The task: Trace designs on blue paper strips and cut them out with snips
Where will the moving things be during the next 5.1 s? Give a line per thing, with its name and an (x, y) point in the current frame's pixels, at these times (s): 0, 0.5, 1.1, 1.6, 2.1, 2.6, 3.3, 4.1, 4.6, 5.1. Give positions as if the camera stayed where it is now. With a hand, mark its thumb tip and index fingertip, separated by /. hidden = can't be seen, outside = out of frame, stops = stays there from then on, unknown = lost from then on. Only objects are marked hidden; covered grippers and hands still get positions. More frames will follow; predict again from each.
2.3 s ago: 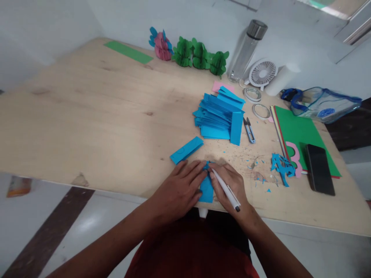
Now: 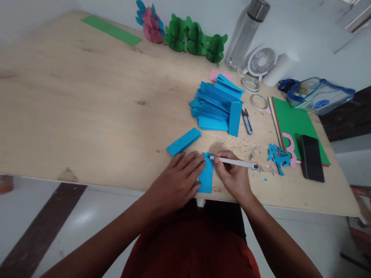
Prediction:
white pen: (234, 162) (235, 166) (236, 171) (238, 176) (238, 177) (238, 180) (236, 183) (237, 180) stops
left hand: (200, 182)/(208, 164) (199, 183)/(208, 168) stops
right hand: (216, 159)/(213, 160) (216, 163)/(214, 162) (218, 166)/(216, 167) (220, 171)/(217, 170) (220, 171)/(217, 171) (220, 174)/(218, 173) (218, 177)/(215, 177) stops

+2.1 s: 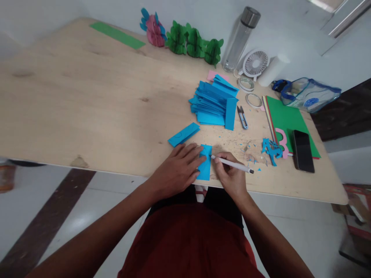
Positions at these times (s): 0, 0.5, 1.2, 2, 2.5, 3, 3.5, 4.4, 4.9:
right hand: (217, 159)/(214, 159) (217, 162)/(214, 161) (215, 165)/(212, 165) stops

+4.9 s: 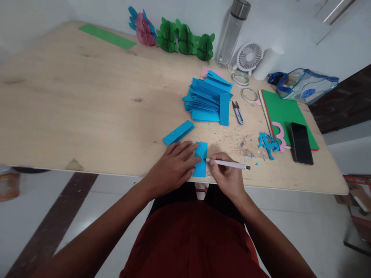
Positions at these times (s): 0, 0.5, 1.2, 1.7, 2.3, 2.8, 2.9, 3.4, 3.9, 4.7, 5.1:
white pen: (228, 164) (229, 166) (229, 167) (229, 167) (231, 171) (231, 174) (231, 174) stops
right hand: (212, 161)/(209, 163) (213, 164)/(210, 166) (213, 164)/(210, 166) (213, 165)/(210, 166) (214, 167)/(211, 168) (214, 170)/(212, 171) (214, 170)/(212, 171) (214, 172)/(211, 173) (214, 173)/(212, 175) (212, 176)/(209, 177) (214, 173)/(212, 175)

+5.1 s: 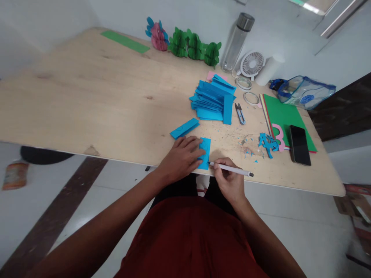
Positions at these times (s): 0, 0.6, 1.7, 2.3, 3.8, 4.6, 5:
white pen: (231, 169) (231, 170) (219, 187) (226, 179) (220, 178) (229, 175) (230, 174)
right hand: (216, 165)/(213, 167) (215, 166)/(213, 166) (210, 173)/(204, 161) (211, 172)/(208, 169) (206, 170)/(203, 173) (215, 168)/(212, 169) (215, 167)/(213, 168)

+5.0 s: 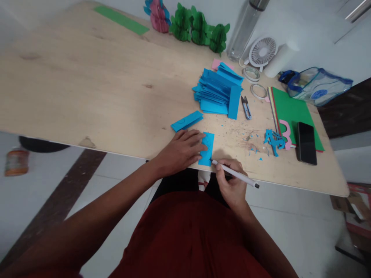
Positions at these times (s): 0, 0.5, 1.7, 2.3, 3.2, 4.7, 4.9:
white pen: (235, 173) (230, 177) (224, 177) (231, 177) (223, 176) (226, 159) (225, 159)
right hand: (219, 165)/(217, 166) (215, 168)/(211, 168) (209, 168)/(204, 171) (216, 168)/(212, 168) (213, 163)/(207, 157) (209, 154)/(208, 152) (208, 154)/(207, 152)

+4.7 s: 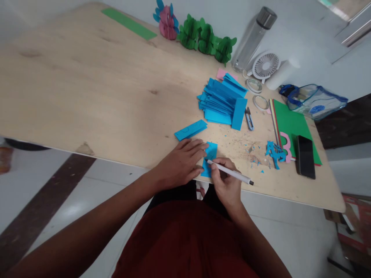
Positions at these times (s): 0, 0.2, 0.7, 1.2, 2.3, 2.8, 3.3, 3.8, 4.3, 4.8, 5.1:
white pen: (230, 172) (229, 172) (229, 172) (229, 173) (234, 175) (235, 177) (234, 179) (234, 181) stops
right hand: (213, 166)/(212, 164) (212, 166)/(211, 164) (213, 166)/(211, 164) (214, 165)/(211, 164) (218, 167)/(216, 167) (219, 169)/(216, 169) (219, 170)/(216, 171) (218, 172)/(216, 172) stops

